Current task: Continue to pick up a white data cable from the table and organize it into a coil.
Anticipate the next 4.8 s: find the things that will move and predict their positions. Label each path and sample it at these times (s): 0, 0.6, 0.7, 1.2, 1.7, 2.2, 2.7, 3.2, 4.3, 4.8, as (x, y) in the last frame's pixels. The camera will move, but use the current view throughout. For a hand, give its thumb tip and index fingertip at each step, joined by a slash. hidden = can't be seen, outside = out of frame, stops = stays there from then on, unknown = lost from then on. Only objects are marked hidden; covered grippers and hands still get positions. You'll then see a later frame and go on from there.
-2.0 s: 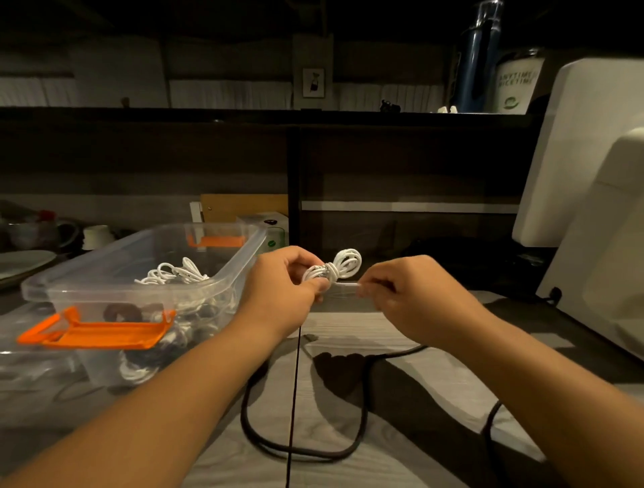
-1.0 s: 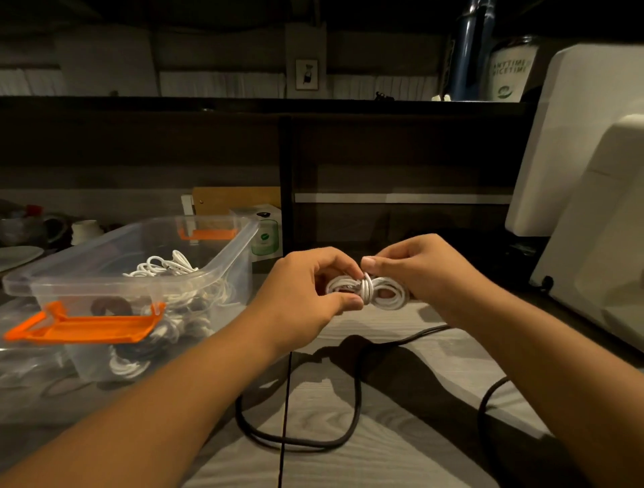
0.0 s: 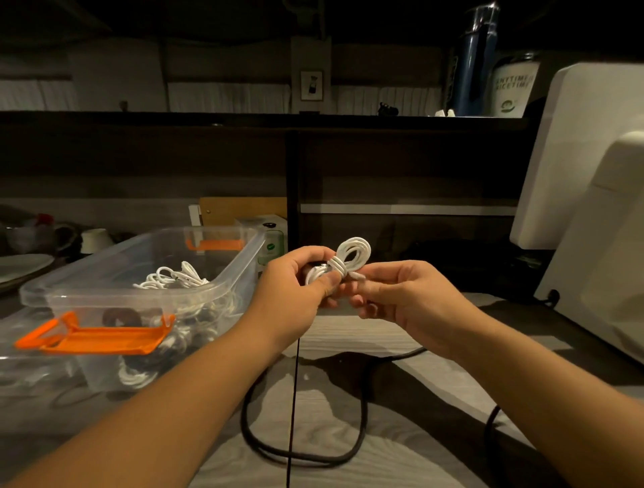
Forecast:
white data cable: (339, 264) (353, 273) (354, 271) (341, 296) (338, 301) (356, 293) (354, 293) (347, 300) (352, 297) (352, 248)
left hand: (335, 274)/(342, 255) (353, 287)/(356, 264) (355, 278)/(359, 264) (347, 294)/(359, 285) (349, 283)/(359, 282) (352, 273)/(367, 268) (351, 282)/(358, 268) (342, 286)/(355, 273) (349, 286)/(369, 262) (328, 243)/(322, 230)
right hand: (360, 287)/(341, 281) (364, 264)/(357, 250) (363, 263)/(358, 249) (349, 285)/(338, 261) (347, 290)/(329, 270) (353, 275)/(358, 266) (356, 272)/(360, 266) (359, 289)/(358, 275) (359, 284)/(369, 265) (376, 242)/(371, 238)

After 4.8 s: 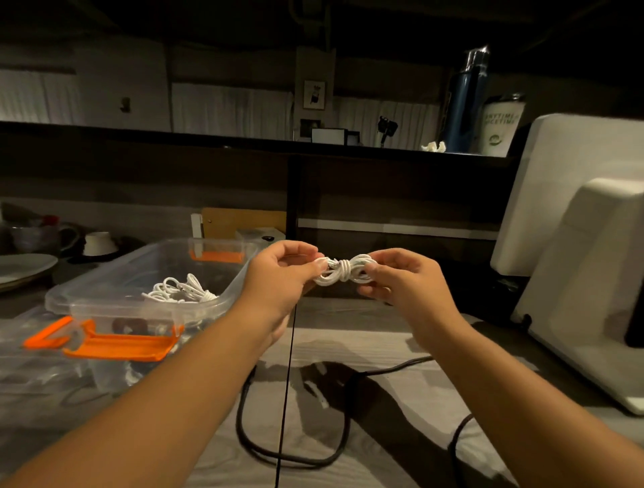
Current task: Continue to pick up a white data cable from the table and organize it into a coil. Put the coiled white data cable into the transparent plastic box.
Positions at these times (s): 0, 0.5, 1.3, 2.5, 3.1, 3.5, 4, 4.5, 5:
white data cable: (344, 270) (249, 223) (164, 287) (177, 290) stops
black data cable: (348, 408) (348, 408) (348, 408) (475, 416) (399, 329) (438, 367) (427, 372) (325, 324) (345, 307)
left hand: (323, 264)/(318, 252) (226, 215)/(219, 197) (152, 276)/(146, 274) (307, 393)/(319, 408) (338, 256)/(342, 290) (311, 263)/(334, 270) (350, 282)/(358, 329) (299, 231)/(353, 264) (374, 309)/(352, 314)
right hand: (367, 265)/(362, 261) (264, 216)/(269, 214) (170, 289)/(177, 285) (325, 422)/(318, 416) (376, 246)/(372, 247) (317, 340)/(306, 329) (358, 296)/(358, 293) (315, 341)/(315, 353) (360, 312)/(352, 313)

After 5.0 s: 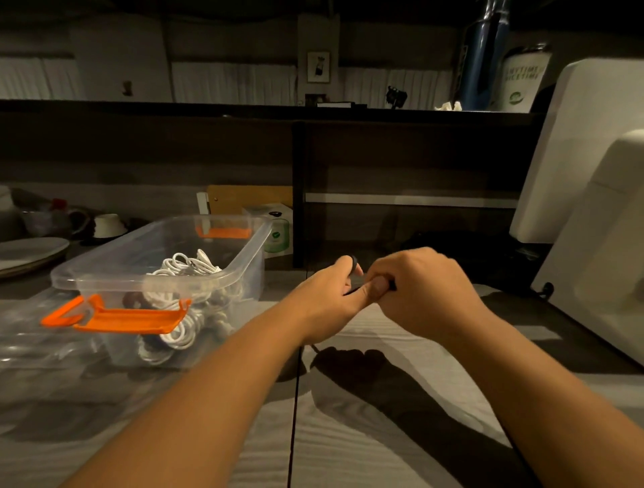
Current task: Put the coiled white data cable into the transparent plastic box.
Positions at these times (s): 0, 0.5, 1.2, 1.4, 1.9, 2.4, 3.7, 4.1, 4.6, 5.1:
black data cable: (356, 280) (352, 279) (329, 261) (344, 285) (355, 252) (330, 253) (349, 269) (344, 273) (337, 265) (325, 282)
left hand: (386, 280)/(363, 287) (341, 234)/(369, 299) (363, 265)/(346, 258) (379, 287)/(350, 278) (369, 268)/(387, 273) (375, 272)/(344, 254) (330, 244)/(346, 251) (322, 245)/(326, 260) (308, 238)/(313, 254) (302, 250)/(308, 262)
right hand: (372, 284)/(363, 285) (367, 275)/(345, 275) (337, 303)/(328, 316) (365, 290)/(355, 301) (390, 286)/(360, 268) (340, 312)/(330, 316) (374, 254)/(366, 276) (361, 263)/(352, 283) (335, 297)/(330, 316) (326, 306)/(329, 300)

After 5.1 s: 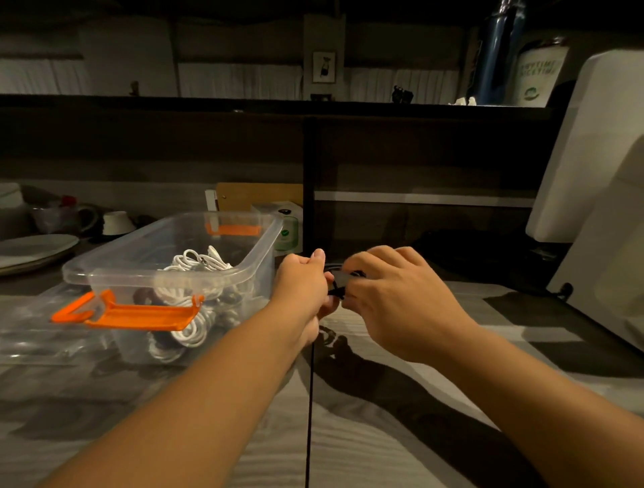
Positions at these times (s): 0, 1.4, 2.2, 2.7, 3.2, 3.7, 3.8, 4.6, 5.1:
black data cable: (340, 280) (376, 257) (379, 297) (383, 302) (357, 275) (368, 276) (373, 277) (373, 285) (370, 283)
left hand: (316, 247)/(322, 259) (363, 268)/(363, 259) (372, 303)/(384, 291) (389, 307)/(387, 288) (362, 274)/(362, 261) (366, 267)/(377, 258) (368, 268)/(381, 259) (364, 270)/(378, 273) (361, 269)/(378, 277)
right hand: (341, 305)/(343, 298) (376, 274)/(372, 292) (374, 285)/(369, 282) (385, 283)/(374, 295) (367, 277)/(356, 277) (373, 279)/(375, 267) (375, 279)/(375, 271) (381, 296)/(374, 276) (386, 293)/(377, 275)

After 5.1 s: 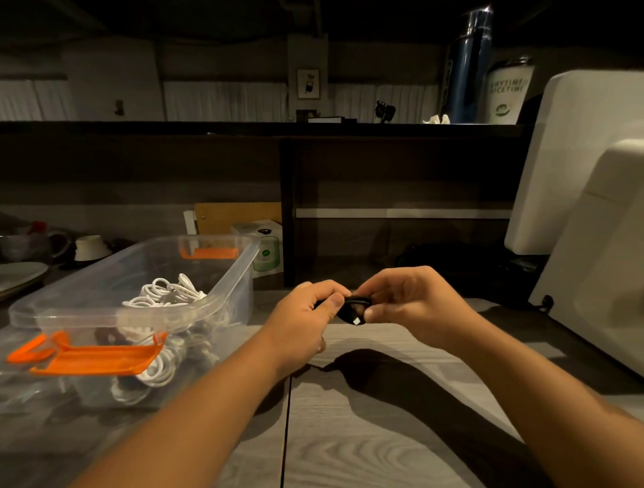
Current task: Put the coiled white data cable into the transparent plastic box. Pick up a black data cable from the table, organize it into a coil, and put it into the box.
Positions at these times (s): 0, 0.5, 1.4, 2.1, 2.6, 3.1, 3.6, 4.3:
black data cable: (349, 306) (345, 299) (228, 214) (167, 293) (168, 298) (168, 298) (168, 298) hidden
clear plastic lid with orange handle: (26, 360) (26, 360) (26, 360) (26, 360) (26, 360) outside (14, 359) (4, 222)
left hand: (339, 292)/(357, 300) (327, 294)/(329, 280) (191, 207)/(189, 198) (141, 282)/(127, 276) (97, 268)/(87, 270) outside outside outside
right hand: (364, 316)/(354, 298) (365, 293)/(359, 287) (247, 193)/(247, 190) (189, 293)/(174, 292) (117, 261)/(112, 263) outside/(12, 332) outside/(17, 337) outside/(8, 240)

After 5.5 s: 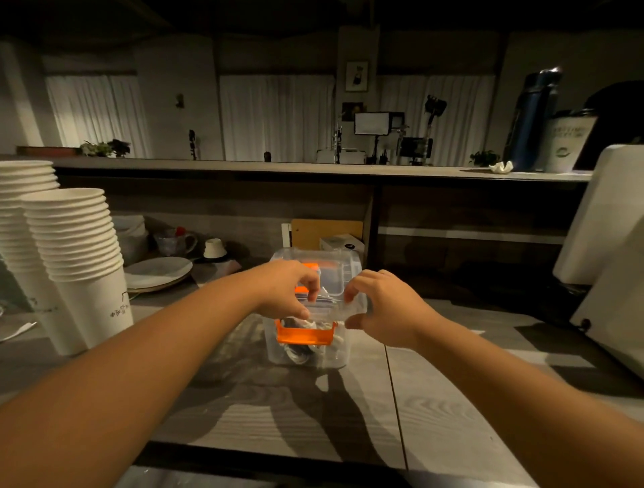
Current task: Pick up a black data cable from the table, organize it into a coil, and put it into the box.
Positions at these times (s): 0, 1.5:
clear plastic box with orange latches: (310, 324) (421, 338)
clear plastic lid with orange handle: (314, 282) (414, 291)
left hand: (311, 312)/(316, 300) (364, 282)/(343, 295)
right hand: (340, 319)/(339, 294) (486, 294)/(490, 308)

